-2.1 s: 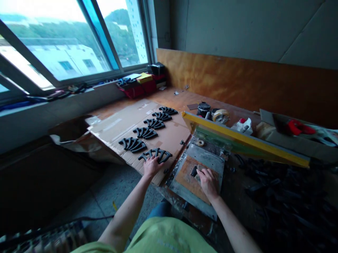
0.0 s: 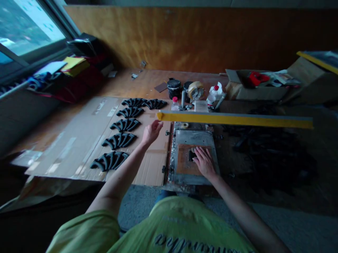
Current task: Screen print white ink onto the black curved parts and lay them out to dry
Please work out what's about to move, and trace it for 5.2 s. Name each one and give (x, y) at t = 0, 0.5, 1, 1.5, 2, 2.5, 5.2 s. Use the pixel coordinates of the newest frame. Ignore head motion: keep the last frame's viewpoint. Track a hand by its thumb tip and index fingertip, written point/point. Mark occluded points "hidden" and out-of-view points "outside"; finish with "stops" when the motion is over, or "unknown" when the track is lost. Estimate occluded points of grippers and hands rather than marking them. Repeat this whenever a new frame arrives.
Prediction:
hinged screen printing frame: (224, 119) hidden (201, 172) (196, 167) (197, 165) (201, 174) (216, 122)
clear squeegee: (201, 107) (201, 107) (197, 141) (196, 146) (198, 158) (196, 139) hidden
black curved part: (192, 155) (204, 163) hidden hidden hidden hidden (157, 157)
left hand: (162, 123)/(162, 123) (162, 130)/(170, 133) (175, 162)/(172, 153) (175, 161)/(173, 154) (175, 161)/(173, 154) (174, 159)/(172, 152) (157, 163)/(157, 159)
right hand: (194, 159)/(193, 150) (209, 162)/(204, 159) (197, 143)/(196, 134) (201, 149)/(201, 147) (201, 160)/(198, 162) (198, 140)/(197, 129) (246, 164)/(247, 164)

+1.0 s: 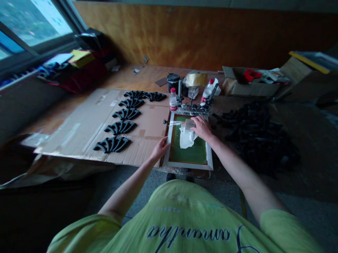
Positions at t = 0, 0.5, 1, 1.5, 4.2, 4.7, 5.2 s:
hinged screen printing frame: (189, 142) (188, 141) (188, 140) (189, 141) (201, 96) stops
clear squeegee: (190, 125) (190, 130) (190, 139) (190, 123) hidden hidden hidden
black curved part: hidden hidden hidden hidden (234, 151) (202, 135) (186, 140)
left hand: (171, 144)/(168, 138) (170, 143)/(169, 139) (170, 144)/(169, 139) (169, 138)/(168, 134) (155, 148)/(155, 145) unknown
right hand: (191, 128)/(190, 120) (194, 134)/(194, 132) (193, 142)/(190, 144) (192, 124)/(190, 114) (235, 150)/(236, 150) (209, 141)/(206, 136) (189, 144)/(184, 140)

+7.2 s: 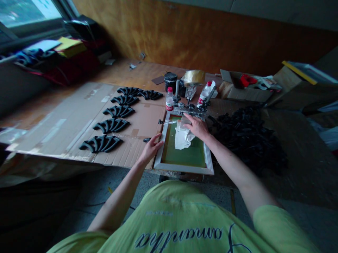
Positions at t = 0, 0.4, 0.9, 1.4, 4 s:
hinged screen printing frame: (184, 144) (200, 103) (201, 98) (201, 98) (183, 143)
clear squeegee: (185, 123) hidden hidden hidden (186, 146)
black curved part: hidden (186, 143) (168, 146) hidden (141, 146)
left hand: (163, 139)/(163, 135) (155, 100)/(164, 102) (171, 144)/(175, 151) unknown
right hand: (187, 124)/(186, 115) (200, 130)/(202, 131) (184, 148)/(181, 148) (216, 144)/(213, 143) (186, 146)/(183, 145)

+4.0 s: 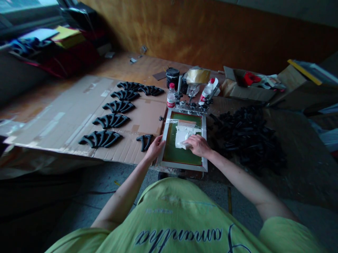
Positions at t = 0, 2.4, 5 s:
hinged screen printing frame: (184, 141) (190, 136) (207, 94)
clear squeegee: (187, 143) (191, 116) (191, 116)
left hand: (165, 141)/(164, 137) (159, 126)/(164, 127) (137, 144)/(135, 151)
right hand: (187, 143)/(184, 142) (207, 131)/(204, 128) (217, 149)/(216, 146)

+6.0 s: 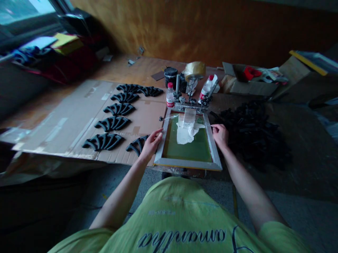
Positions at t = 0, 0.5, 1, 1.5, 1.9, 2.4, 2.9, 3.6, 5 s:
hinged screen printing frame: (187, 139) (185, 139) (185, 140) (190, 135) (204, 93) stops
clear squeegee: (189, 117) (185, 134) (186, 143) (192, 105) stops
black curved part: hidden hidden hidden hidden (186, 139) (131, 145) (129, 148) (126, 152) hidden
nested bunch of black curved parts: (139, 145) (139, 145) (139, 145) (139, 145) (139, 145) (139, 145) (135, 145) (133, 145) (143, 97)
black curved part: hidden hidden hidden hidden hidden (211, 142) (215, 138) (182, 139) (181, 139)
left hand: (162, 134)/(163, 130) (166, 142)/(164, 138) (165, 142)/(165, 138) (159, 125)/(164, 129) (163, 109)/(169, 112) (140, 143)/(143, 147) unknown
right hand: (212, 128)/(209, 126) (188, 138)/(186, 138) (189, 144)/(185, 144) (209, 110)/(210, 107) (190, 139)/(192, 140) (207, 145)/(206, 143) (212, 139)/(213, 137) (186, 140)/(182, 139) (185, 139)/(181, 135)

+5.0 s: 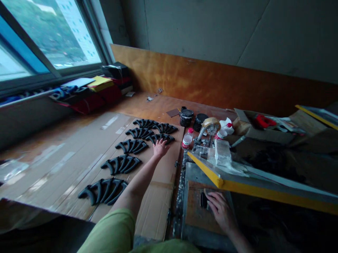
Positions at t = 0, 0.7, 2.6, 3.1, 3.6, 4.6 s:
hinged screen printing frame: (259, 183) (246, 196) (230, 162) (222, 147) (222, 147) (205, 196)
clear squeegee: (222, 153) (222, 153) (222, 153) hidden hidden (213, 181)
nested bunch of black curved parts: (161, 138) (181, 165) stops
black curved part: (204, 201) (213, 203) (212, 203) (196, 206) (184, 204) (161, 200)
left hand: (169, 146)/(167, 141) (193, 171)/(196, 175) (195, 171)/(197, 166) (201, 208)/(202, 215) unknown
right hand: (209, 201)/(203, 194) (234, 205)/(228, 202) (225, 194)/(227, 193) (212, 217)/(212, 218) (253, 213)/(254, 208) (214, 185)/(215, 176)

